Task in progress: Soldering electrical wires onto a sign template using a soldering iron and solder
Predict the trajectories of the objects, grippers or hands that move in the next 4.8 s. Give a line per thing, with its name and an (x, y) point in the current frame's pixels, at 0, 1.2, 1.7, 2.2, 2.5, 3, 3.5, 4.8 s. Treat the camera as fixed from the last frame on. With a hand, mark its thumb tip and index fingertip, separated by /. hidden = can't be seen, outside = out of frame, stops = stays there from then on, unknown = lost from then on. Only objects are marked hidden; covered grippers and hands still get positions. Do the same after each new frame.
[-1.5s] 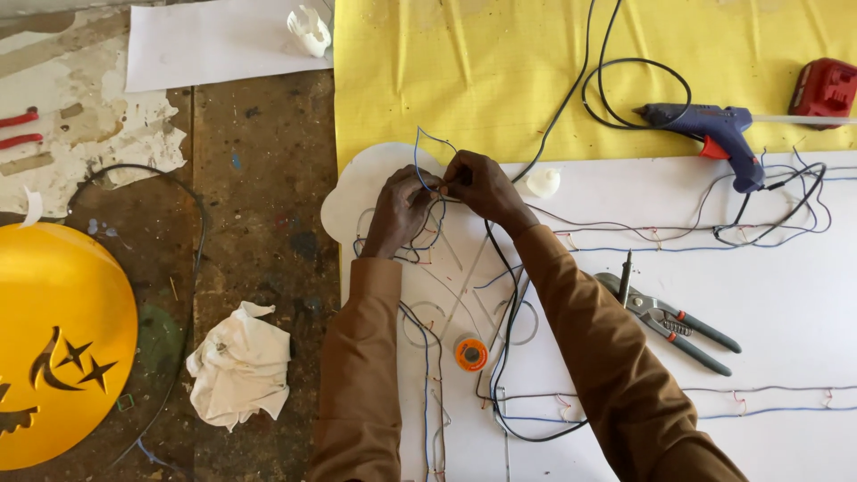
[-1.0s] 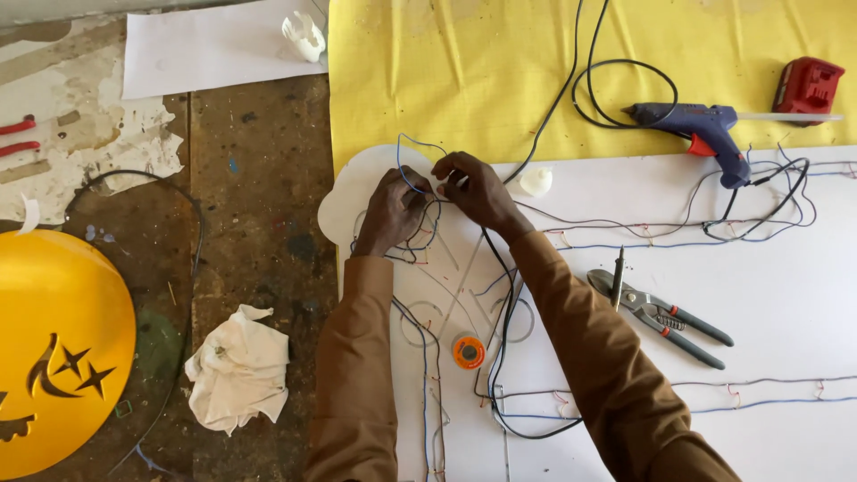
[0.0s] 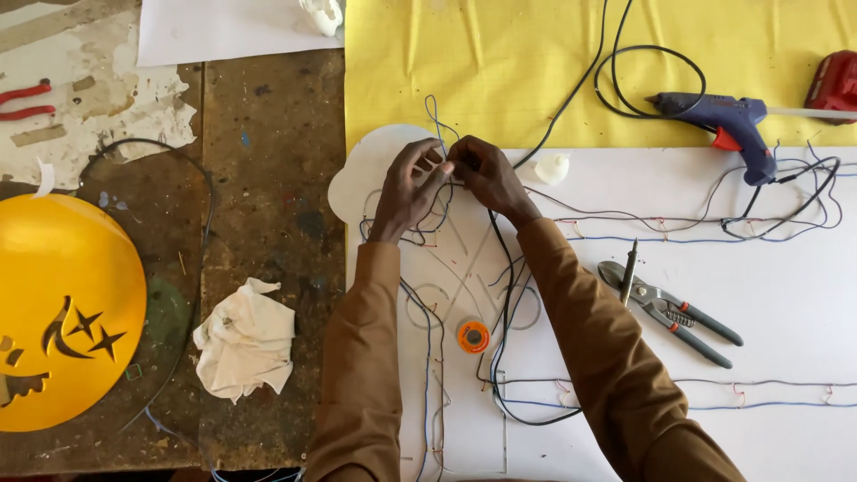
left hand: (451, 164)/(441, 145) (438, 150)/(443, 154) (435, 153)/(441, 158) (435, 156)/(437, 159) (436, 156)/(438, 158) (436, 162)/(439, 159) (440, 178)/(442, 171) (447, 177)/(447, 180)
right hand: (449, 167)/(446, 161) (440, 172)/(445, 181) (450, 166)/(453, 166) (450, 182)/(454, 177) (453, 181)/(446, 180) (443, 182)/(445, 178) (447, 179)/(451, 169) (459, 174)/(453, 159)

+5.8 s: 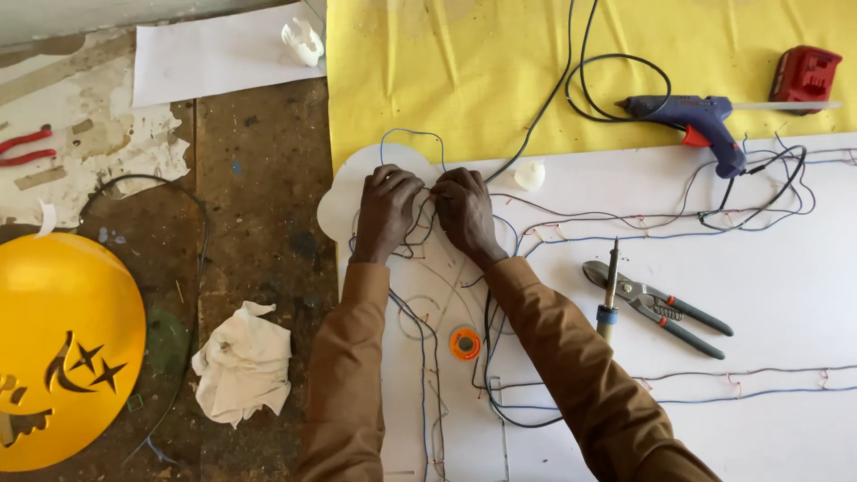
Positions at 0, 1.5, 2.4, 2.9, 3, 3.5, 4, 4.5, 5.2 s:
thin blue wire loop: (410, 131) (394, 137) (393, 130) (409, 125) (413, 123) (434, 119) (428, 124) (416, 151) (416, 151)
left hand: (414, 187)/(423, 186) (416, 190)/(418, 192) (422, 193)/(416, 189) (430, 193)/(427, 191) (429, 191)/(427, 191) (425, 188)/(430, 186) (433, 191)/(432, 185) (389, 196)/(402, 181) (401, 229)/(400, 225)
right hand: (430, 194)/(433, 192) (429, 198)/(426, 193) (440, 173)/(432, 170) (419, 177)/(414, 175) (424, 173)/(421, 171) (428, 169)/(427, 165) (428, 173)/(427, 168) (508, 216)/(506, 201) (573, 329)/(607, 330)

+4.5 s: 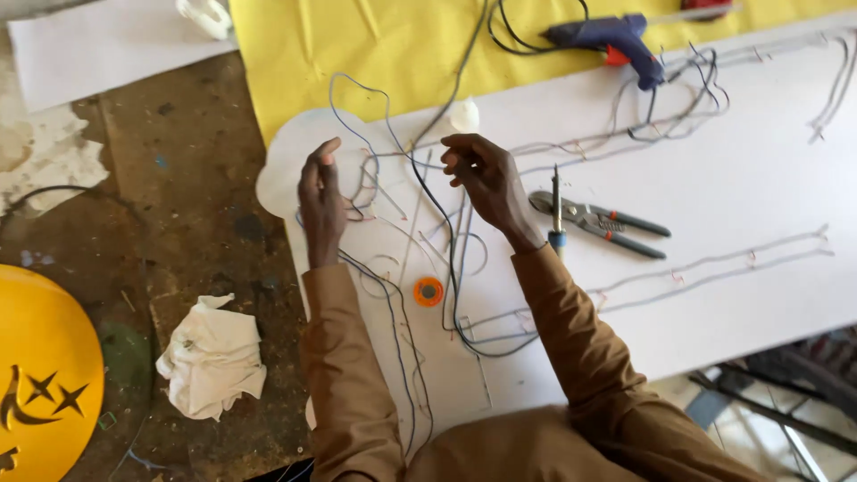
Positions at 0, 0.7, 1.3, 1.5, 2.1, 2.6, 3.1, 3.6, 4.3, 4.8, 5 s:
soldering iron with blue handle: (557, 238) (552, 244) (434, 173) (428, 167) (411, 171) (408, 171) stops
short strand of solder wire: hidden (356, 191) (349, 170) (356, 159) (357, 158) (360, 158) (358, 157) (352, 167) (352, 166) (341, 166) (358, 158)
left hand: (325, 159)/(337, 143) (344, 191)/(342, 187) (359, 166)/(359, 163) (348, 162)/(355, 158) stops
right hand: (447, 158)/(444, 144) (530, 258)/(561, 253) (455, 213)/(462, 192) (452, 212)/(457, 195) (443, 214)/(444, 198) stops

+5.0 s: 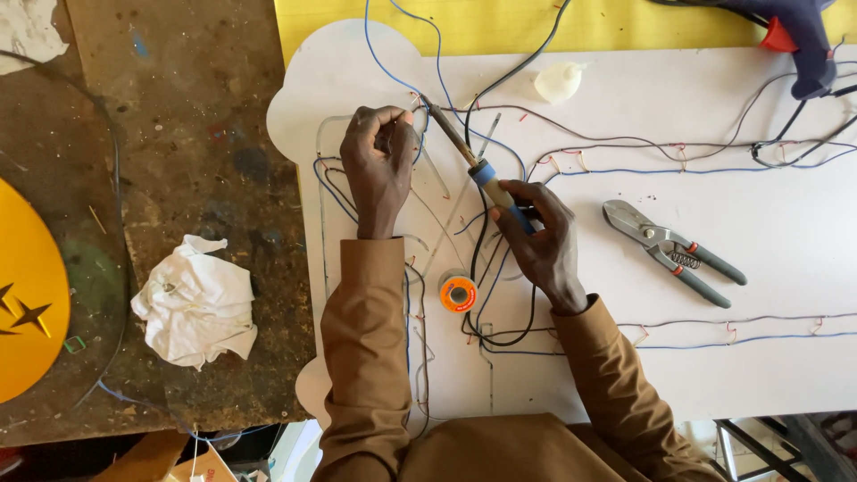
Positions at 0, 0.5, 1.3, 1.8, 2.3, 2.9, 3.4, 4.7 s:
soldering iron with blue handle: (482, 173) (482, 174) (484, 174) (484, 173) (484, 174) (565, 211) (626, 270) (658, 198)
thin blue wire loop: (367, 29) (367, 29) (367, 29) (367, 29) (367, 29) (367, 29) (367, 29) outside
small white glue bottle: (558, 82) (558, 82) (558, 82) (558, 82) (558, 82) (558, 82) (558, 82) (446, 29)
left hand: (401, 117)/(407, 118) (399, 116)/(406, 115) (405, 115)/(411, 114) (406, 111)/(412, 109) (406, 108)/(414, 109) (442, 176)/(444, 176) (471, 222)/(470, 215) (420, 95)/(429, 98)
right hand: (494, 207)/(503, 183) (494, 208)/(502, 185) (495, 210)/(503, 189) (495, 209)/(502, 187) (494, 208)/(501, 187) (563, 257)/(582, 223) (618, 317)/(639, 313) (431, 55)/(431, 31)

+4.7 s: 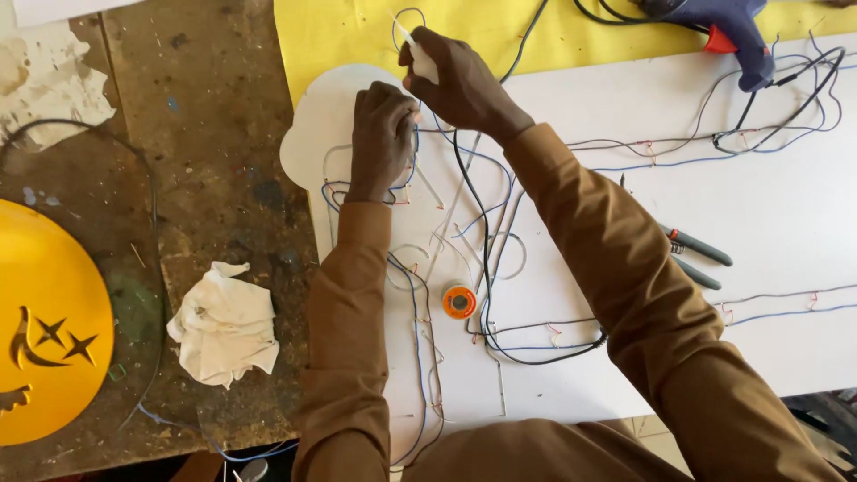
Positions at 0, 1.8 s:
thin blue wire loop: (408, 9) (503, 39)
left hand: (407, 118)/(415, 119) (461, 143)/(455, 142)

